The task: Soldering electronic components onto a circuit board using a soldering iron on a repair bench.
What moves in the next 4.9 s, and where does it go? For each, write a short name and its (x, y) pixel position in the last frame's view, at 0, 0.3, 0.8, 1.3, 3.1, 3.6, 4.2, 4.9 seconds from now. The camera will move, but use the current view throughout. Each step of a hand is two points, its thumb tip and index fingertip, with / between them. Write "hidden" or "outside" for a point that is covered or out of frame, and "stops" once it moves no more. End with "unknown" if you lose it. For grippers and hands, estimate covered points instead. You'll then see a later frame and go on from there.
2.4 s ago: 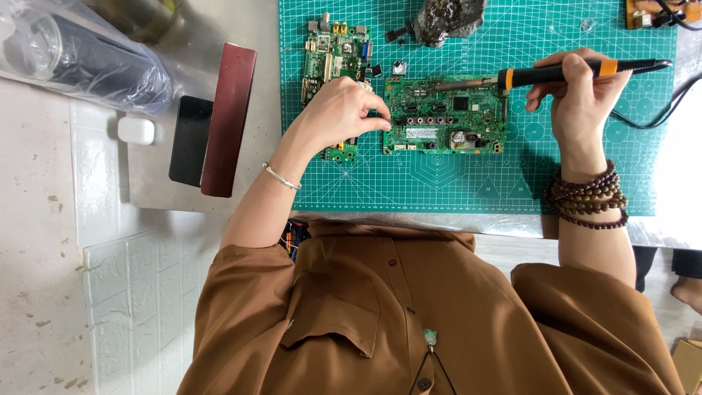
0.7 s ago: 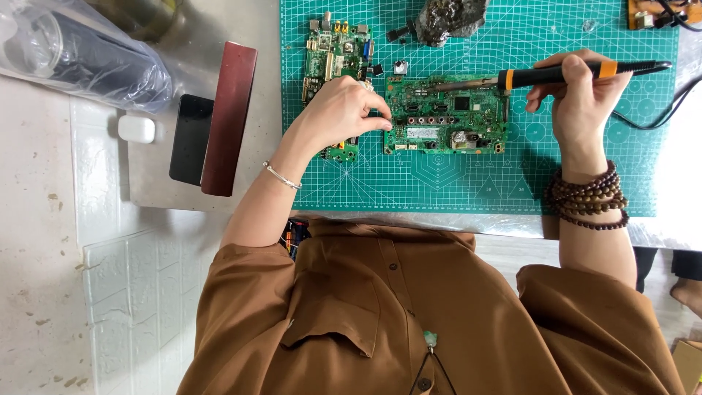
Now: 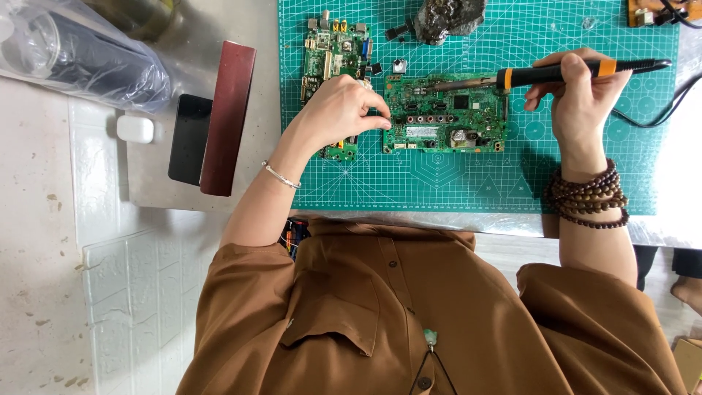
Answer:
black and orange soldering iron: (539, 75) (538, 74) (538, 74) (541, 73) (549, 75) (549, 70) (551, 68) (555, 78)
right hand: (565, 52)/(542, 71) (564, 51)/(542, 72) (563, 53)/(541, 71) (566, 51)/(541, 70) (577, 52)/(549, 70) (577, 46)/(548, 65) (585, 46)/(553, 66) (590, 57)/(557, 76)

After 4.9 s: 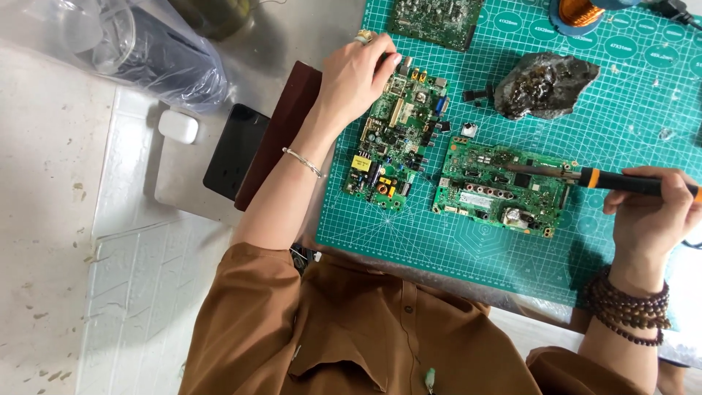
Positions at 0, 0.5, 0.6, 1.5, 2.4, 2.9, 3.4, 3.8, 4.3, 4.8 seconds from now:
black and orange soldering iron: (623, 182) (619, 182) (620, 182) (626, 182) (612, 177) (614, 177) (613, 178) (609, 178) stops
left hand: (397, 52)/(392, 56) (397, 53)/(390, 59) (397, 53)/(390, 59) (408, 56)/(383, 74) stops
right hand: (667, 175)/(625, 180) (669, 174)/(625, 181) (668, 174)/(625, 180) (676, 175)/(636, 182) (652, 170)/(615, 175) (655, 170)/(619, 176) (656, 170)/(626, 178) (651, 170)/(615, 175) (643, 167)/(610, 173) (642, 167)/(610, 172)

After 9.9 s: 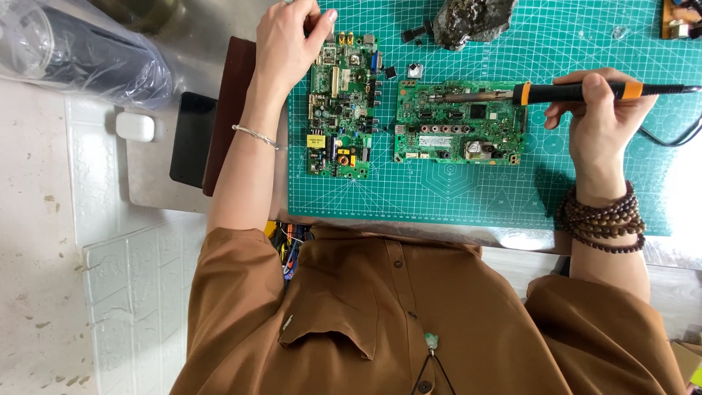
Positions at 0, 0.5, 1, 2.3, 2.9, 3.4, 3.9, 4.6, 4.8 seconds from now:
left hand: (334, 11)/(319, 35) (334, 10)/(319, 33) (334, 10)/(319, 34) (395, 142)/(394, 126) (394, 135)/(393, 124) stops

